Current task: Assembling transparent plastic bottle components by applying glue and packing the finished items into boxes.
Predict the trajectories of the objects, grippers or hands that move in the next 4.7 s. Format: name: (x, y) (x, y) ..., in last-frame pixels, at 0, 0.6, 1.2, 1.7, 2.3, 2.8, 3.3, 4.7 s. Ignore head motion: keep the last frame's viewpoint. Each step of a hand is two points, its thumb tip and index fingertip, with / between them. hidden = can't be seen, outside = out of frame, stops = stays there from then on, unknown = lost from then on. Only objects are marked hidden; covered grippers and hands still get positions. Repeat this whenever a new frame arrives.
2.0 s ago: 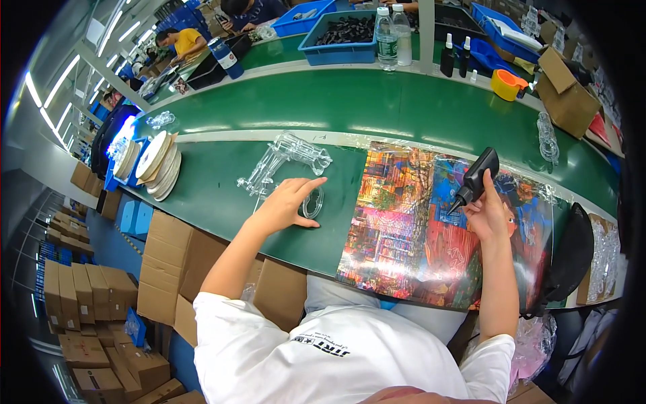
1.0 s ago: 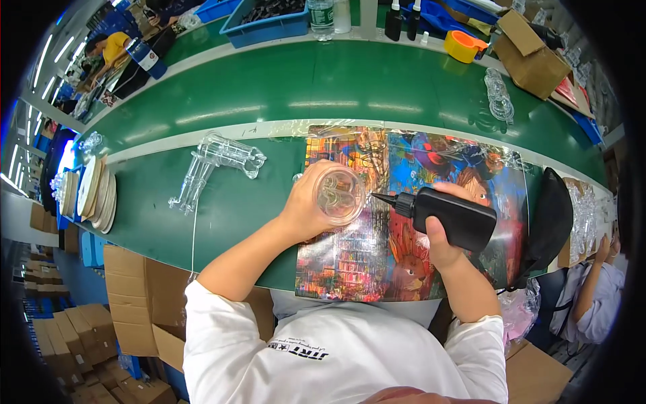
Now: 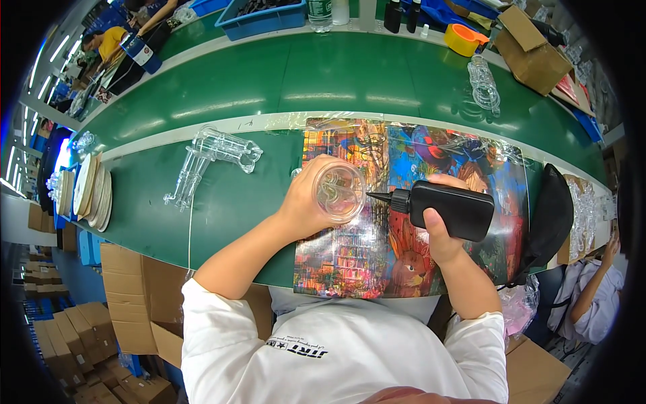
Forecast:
black glue bottle: (447, 209) (449, 212) (451, 215) (454, 215) (459, 213) (465, 211) (459, 220) (459, 227)
clear plastic figure legs piece: (338, 191) (342, 183) (336, 191) (343, 184) (349, 176) (350, 183) (343, 189) (338, 187)
left hand: (354, 208)/(350, 169) (346, 209)/(343, 153) (351, 201)/(343, 164) (349, 202)/(341, 155) (342, 198)/(344, 149) (347, 204)/(350, 151) (353, 204)/(345, 148) (355, 202)/(330, 166)

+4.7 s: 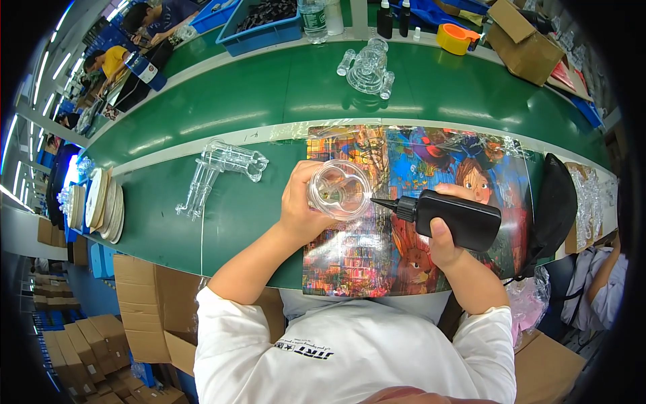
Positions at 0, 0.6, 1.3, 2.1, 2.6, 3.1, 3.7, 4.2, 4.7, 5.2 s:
black glue bottle: (454, 219) (446, 229) (439, 235) (405, 183) (405, 193) (405, 202) stops
clear plastic figure legs piece: (339, 190) (341, 189) (348, 191) (322, 162) (387, 178) (423, 163) (413, 170) (398, 195) (402, 204) (405, 204)
clear plastic nutcracker torso: (367, 69) (367, 69) (367, 69) (367, 69) (367, 69) (367, 69) (288, 56) (390, 63) (413, 91) (416, 95)
left hand: (356, 204)/(330, 170) (357, 202)/(328, 170) (361, 204)/(336, 173) (343, 180)/(309, 146) (394, 203)/(386, 148) (268, 57)/(241, 57) (280, 66)/(277, 74) (378, 141)/(364, 85) (409, 178)/(392, 112) (412, 185)/(398, 122)
right hand: (431, 224)/(441, 185) (420, 237)/(429, 198) (415, 242)/(421, 205) (402, 183)/(397, 153) (384, 207)/(381, 168) (401, 184)/(409, 144) (397, 191)/(405, 160) (385, 208)/(385, 182) stops

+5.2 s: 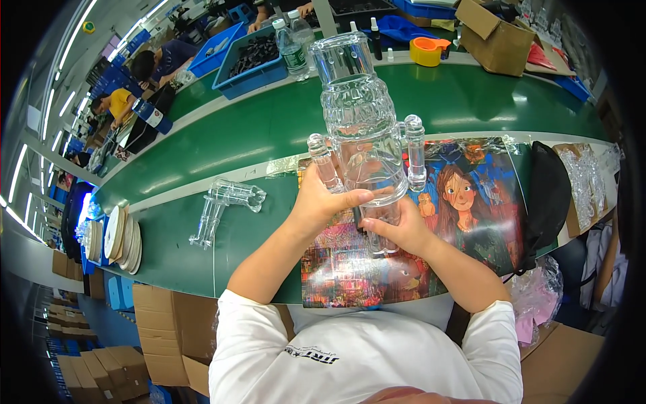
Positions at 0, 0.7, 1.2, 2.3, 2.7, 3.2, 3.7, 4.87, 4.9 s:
clear plastic figure legs piece: (383, 216) (379, 226) (377, 259) (373, 253) (368, 255) (372, 257) (342, 192) (264, 128) (262, 128)
clear plastic nutcracker torso: (360, 121) (352, 147) (306, 173) (310, 173) (306, 184) (303, 193) (227, 159) (313, 111) (312, 112)
left hand: (373, 197)/(362, 145) (319, 211)/(335, 126) (264, 142)/(313, 89) (263, 133)/(291, 97) (253, 156)/(290, 104) (243, 169)/(277, 109) (145, 143)/(164, 89) (343, 114)/(334, 90) (340, 119)/(333, 95)
right hand: (364, 225)/(364, 203) (365, 245)/(361, 209) (359, 268)/(343, 240) (358, 258)/(344, 227) (356, 270)/(348, 238) (356, 272)/(344, 237) (407, 181)/(397, 172) (387, 191)/(383, 183) (387, 193)/(380, 185)

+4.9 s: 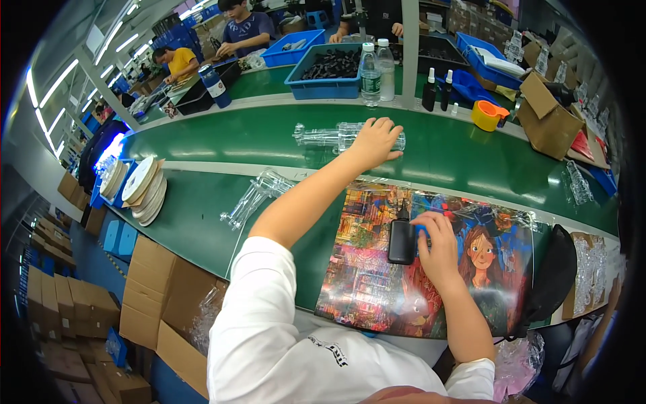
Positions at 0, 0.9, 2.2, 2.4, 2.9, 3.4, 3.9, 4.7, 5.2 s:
clear plastic figure legs piece: (316, 136) (223, 148) stops
clear plastic nutcracker torso: (368, 137) (258, 145) stops
bunch of clear plastic legs pieces: hidden hidden hidden (206, 324) (182, 306) (196, 185) (227, 184) (225, 188) (220, 192)
left hand: (398, 154)/(399, 130) (217, 315)/(216, 313) (222, 327)/(208, 315) (214, 328)/(207, 320) (172, 312)/(168, 302) (188, 202)/(178, 191) (220, 202)/(209, 181) (213, 214)/(211, 188) (258, 201)/(267, 178)
right hand: (424, 234)/(421, 225) (429, 224)/(416, 209) (453, 217)/(455, 204) (452, 217)/(455, 204) (450, 223)/(453, 210) (449, 225)/(449, 211) (447, 226)/(446, 213) (436, 236)/(428, 215) (428, 237)/(403, 228)

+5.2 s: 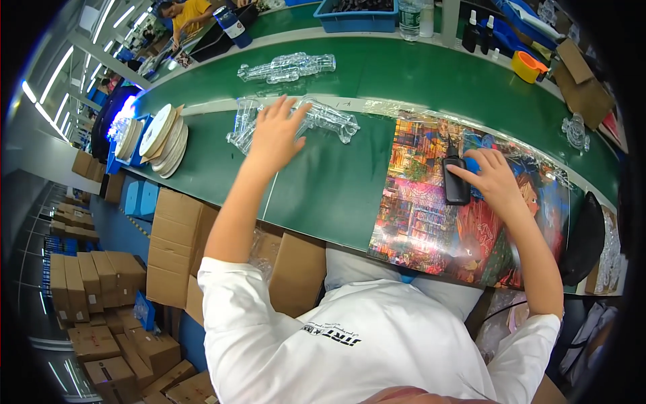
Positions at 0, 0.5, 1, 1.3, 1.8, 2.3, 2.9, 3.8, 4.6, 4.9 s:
black glue bottle: (455, 180) (455, 176) (496, 144) (518, 163) (524, 192) (516, 196) stops
clear plastic figure legs piece: (329, 119) (367, 120) (370, 105) (401, 136) (422, 158) (422, 169) (423, 171) (421, 171) (424, 165) (424, 162)
left hand: (297, 132)/(307, 106) (349, 130)/(365, 111) (381, 121)/(370, 98) (409, 157)/(401, 113) (420, 172)/(423, 132) (425, 176)/(428, 144) (428, 179)/(429, 146) (427, 180)/(430, 146) (422, 183)/(433, 135) (424, 177)/(431, 131)
right hand: (480, 175)/(457, 163) (471, 171)/(447, 163) (492, 143)/(487, 126) (506, 157)/(503, 139) (499, 187)/(511, 161) (489, 194)/(505, 166) stops

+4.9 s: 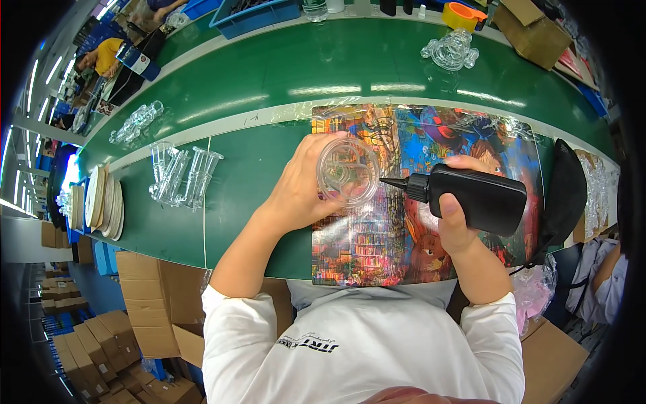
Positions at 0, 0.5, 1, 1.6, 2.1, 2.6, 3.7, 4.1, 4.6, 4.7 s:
black glue bottle: (473, 198) (472, 201) (476, 200) (474, 204) (475, 206) (475, 208) stops
clear plastic figure legs piece: (347, 173) (344, 177) (348, 191) (343, 186) (345, 175) stops
left hand: (353, 189)/(344, 136) (354, 187)/(342, 148) (356, 196)/(349, 161) (357, 195)/(345, 161) (355, 193)/(343, 148) (348, 187)/(342, 144) (355, 199)/(339, 135) (348, 199)/(340, 127) (351, 195)/(339, 137) (353, 191)/(341, 138)
right hand: (438, 204)/(454, 161) (438, 208)/(453, 163) (442, 206)/(456, 161) (441, 214)/(455, 166) (441, 213)/(455, 167) (440, 214)/(454, 168) (441, 217)/(456, 171) stops

